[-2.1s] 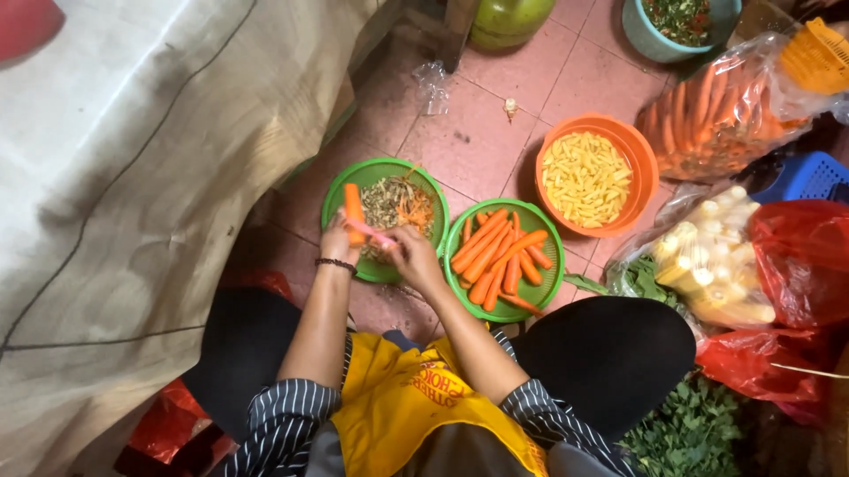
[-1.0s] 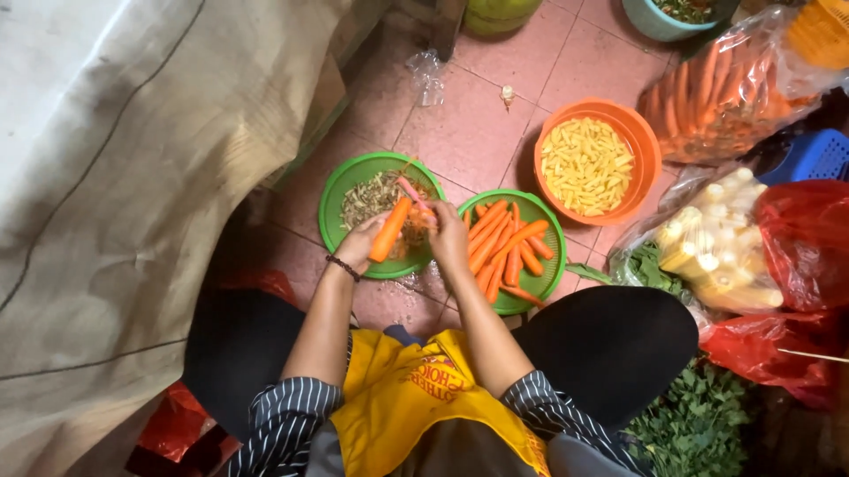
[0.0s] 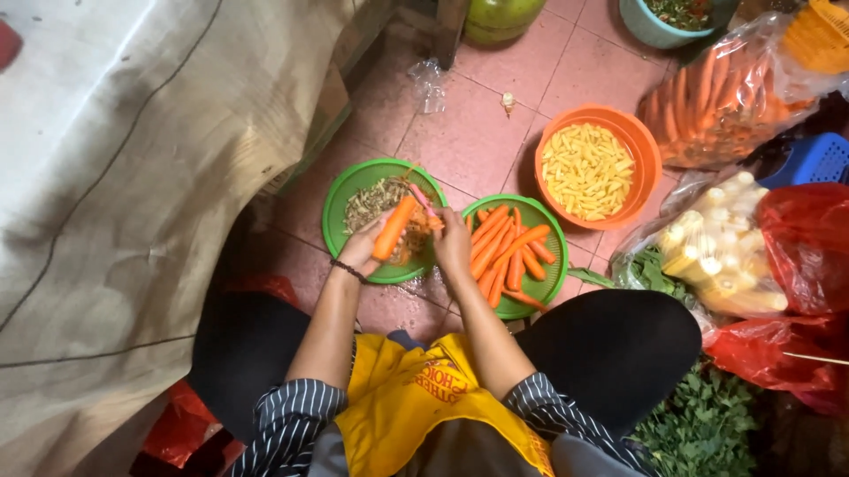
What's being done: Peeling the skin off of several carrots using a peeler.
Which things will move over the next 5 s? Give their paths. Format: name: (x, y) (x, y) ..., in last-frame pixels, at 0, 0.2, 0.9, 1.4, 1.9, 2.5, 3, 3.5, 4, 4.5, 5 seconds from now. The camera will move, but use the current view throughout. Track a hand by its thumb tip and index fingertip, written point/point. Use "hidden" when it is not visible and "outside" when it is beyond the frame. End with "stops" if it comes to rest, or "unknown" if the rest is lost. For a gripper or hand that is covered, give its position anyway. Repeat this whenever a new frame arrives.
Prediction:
pink peeler: (422, 199) (381, 222) (399, 212) (401, 207) (362, 235) (392, 210) (402, 202) (367, 231) (427, 197) (365, 230) (384, 216)
short thick carrot: (394, 227) (360, 212) (370, 218) (384, 235) (348, 211) (366, 214) (383, 234) (349, 211) (390, 226) (351, 209) (363, 213)
left hand: (383, 219)/(399, 211) (349, 208)/(361, 200) (359, 213)/(374, 207) (370, 219)/(381, 211) (333, 209)/(353, 207) (356, 211)/(372, 208) (374, 218)/(386, 212) (337, 208)/(351, 203) (380, 218)/(393, 213) (335, 209)/(349, 208) (353, 207)/(368, 204)
right hand: (433, 225)/(432, 211) (404, 238)/(401, 223) (417, 235)/(413, 221) (418, 228)/(413, 215) (389, 249)/(382, 236) (410, 231)/(408, 219) (417, 225)/(415, 213) (390, 246)/(385, 233) (434, 220)/(435, 209) (390, 247)/(385, 233) (406, 237)/(402, 223)

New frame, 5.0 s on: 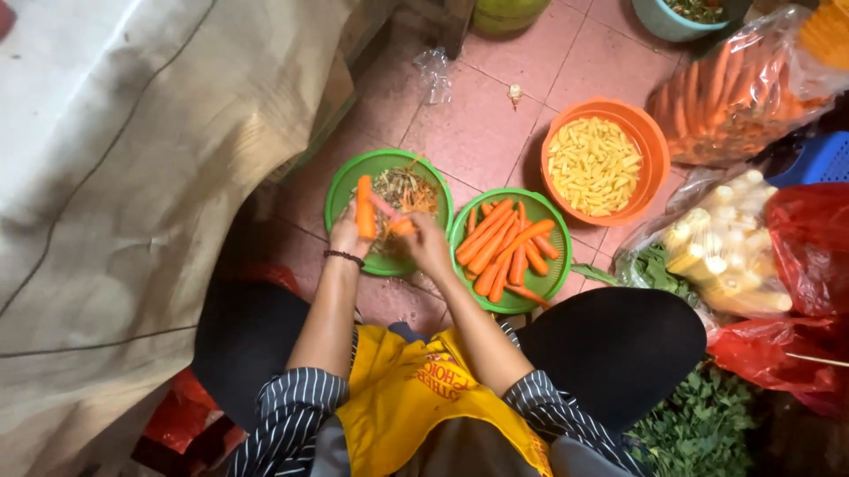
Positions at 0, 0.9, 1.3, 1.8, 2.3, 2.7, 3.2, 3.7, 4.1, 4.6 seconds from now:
pink peeler: (386, 209) (408, 194) (364, 225) (393, 203) (389, 204) (416, 190) (365, 222) (418, 190) (365, 217) (407, 186)
short thick carrot: (365, 207) (374, 212) (352, 206) (367, 206) (377, 219) (384, 215) (352, 205) (396, 232) (349, 203) (387, 225)
left hand: (355, 201)/(371, 197) (365, 202)/(382, 200) (337, 201)/(354, 200) (359, 199)/(378, 197) (362, 204)/(374, 205) (377, 207)/(392, 206) (339, 197)/(349, 195) (392, 220)/(405, 211) (338, 196)/(351, 191) (383, 212)/(392, 201)
right hand: (408, 232)/(404, 217) (422, 221)/(425, 207) (393, 242)/(388, 228) (415, 228)/(413, 212) (411, 225)/(407, 212) (430, 219)/(433, 204) (393, 240)/(387, 225) (435, 219)/(437, 202) (389, 241)/(387, 227) (429, 215)/(428, 198)

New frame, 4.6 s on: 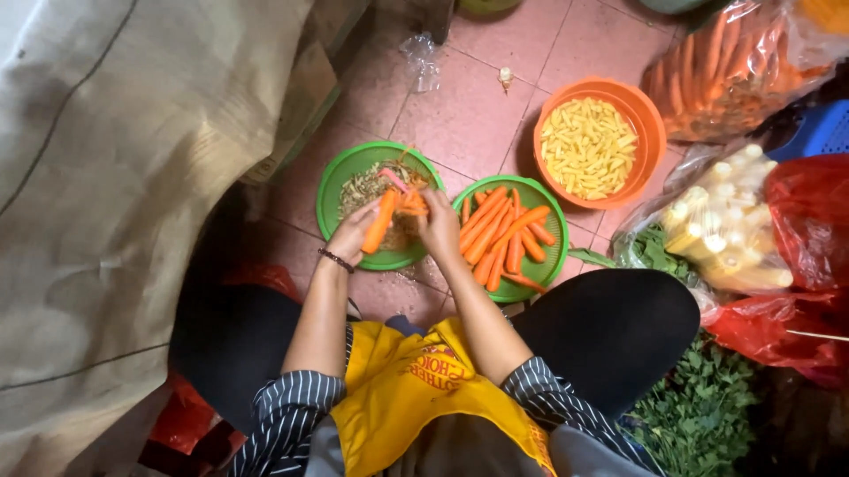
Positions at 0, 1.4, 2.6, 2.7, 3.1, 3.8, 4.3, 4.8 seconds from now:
pink peeler: (397, 182) (383, 195) (359, 222) (365, 211) (404, 191) (412, 232) (409, 227) (448, 204)
short thick carrot: (379, 221) (361, 201) (345, 197) (352, 202) (369, 210) (357, 206) (360, 201) (431, 229)
left hand: (375, 208)/(383, 197) (352, 195)/(368, 194) (331, 194)/(346, 194) (339, 194)/(355, 198) (362, 205)/(377, 205) (349, 202)/(360, 201) (363, 205)/(358, 188) (407, 222)/(412, 216)
right hand: (421, 210)/(418, 193) (407, 219)/(408, 204) (387, 239)/(381, 225) (395, 230)/(390, 217) (424, 219)/(427, 203) (411, 236)/(420, 240) (411, 243)/(418, 241) (421, 219)/(431, 209)

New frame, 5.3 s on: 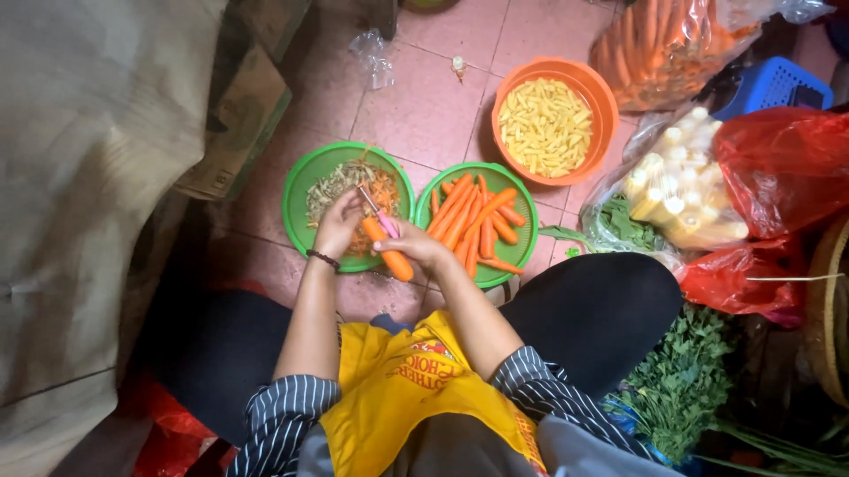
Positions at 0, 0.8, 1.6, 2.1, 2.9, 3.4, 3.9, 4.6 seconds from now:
pink peeler: (381, 216) (521, 198) (532, 184) (379, 202) (317, 255) (322, 248) (323, 247) (369, 202)
short thick carrot: (387, 249) (497, 208) hidden hidden hidden hidden hidden hidden
long thin carrot: hidden hidden (510, 205) (340, 208) (311, 236) (321, 245) (317, 248) (326, 259)
left hand: (357, 208)/(355, 188) (340, 216)/(337, 195) (339, 214)/(339, 210) (339, 216)/(343, 206) (311, 263)/(312, 250) (315, 255)/(320, 243) (321, 260)/(320, 249) (321, 267)/(326, 253)
right hand: (374, 246)/(370, 228) (503, 211)/(512, 218) (511, 205)/(519, 217) (386, 220)/(393, 218) (347, 262)/(340, 254) (353, 247)/(348, 238) (348, 249)/(348, 243) (376, 218)/(378, 211)

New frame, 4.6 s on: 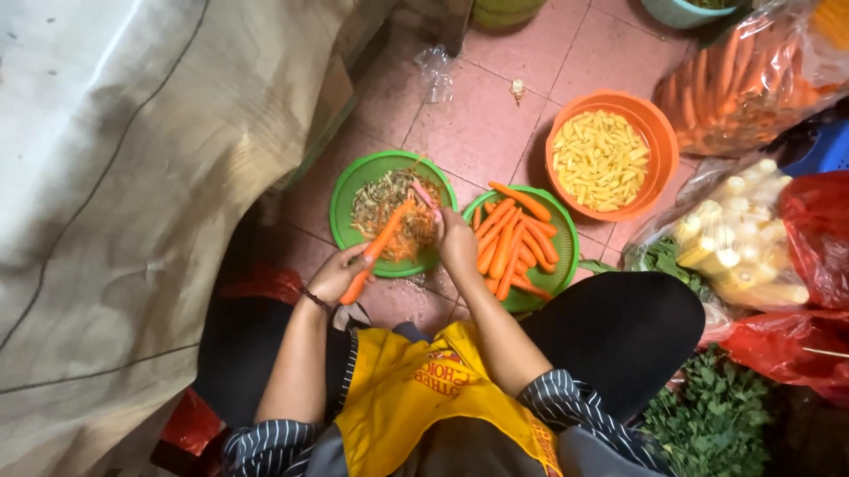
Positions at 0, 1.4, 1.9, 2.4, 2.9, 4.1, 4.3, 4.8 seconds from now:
pink peeler: (427, 200) (429, 199) (432, 199) (414, 207) (379, 233) (414, 202) (400, 218) (387, 225)
long thin carrot: (375, 250) (376, 248) (376, 247) (367, 244) (365, 238) (372, 250) (363, 245) (361, 240)
right hand: (432, 217)/(434, 211) (432, 216)/(434, 208) (437, 216)/(439, 208) (422, 226)/(424, 222) (400, 245)/(403, 238) (418, 223)/(423, 223) (414, 232)/(421, 233) (408, 236)/(415, 237)

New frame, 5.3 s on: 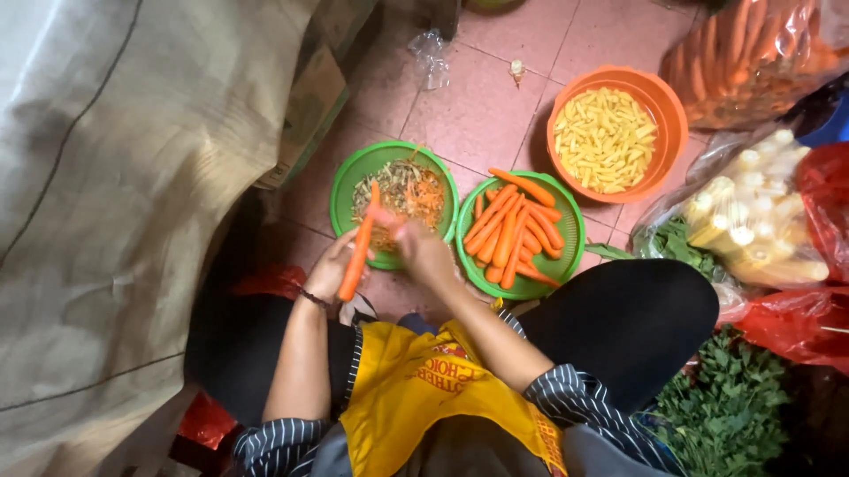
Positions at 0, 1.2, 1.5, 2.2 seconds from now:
pink peeler: (386, 219) (421, 199) (405, 209) (404, 203)
right hand: (405, 230)/(411, 232) (425, 215)/(432, 216) (413, 224)/(422, 222) (413, 219)/(418, 219)

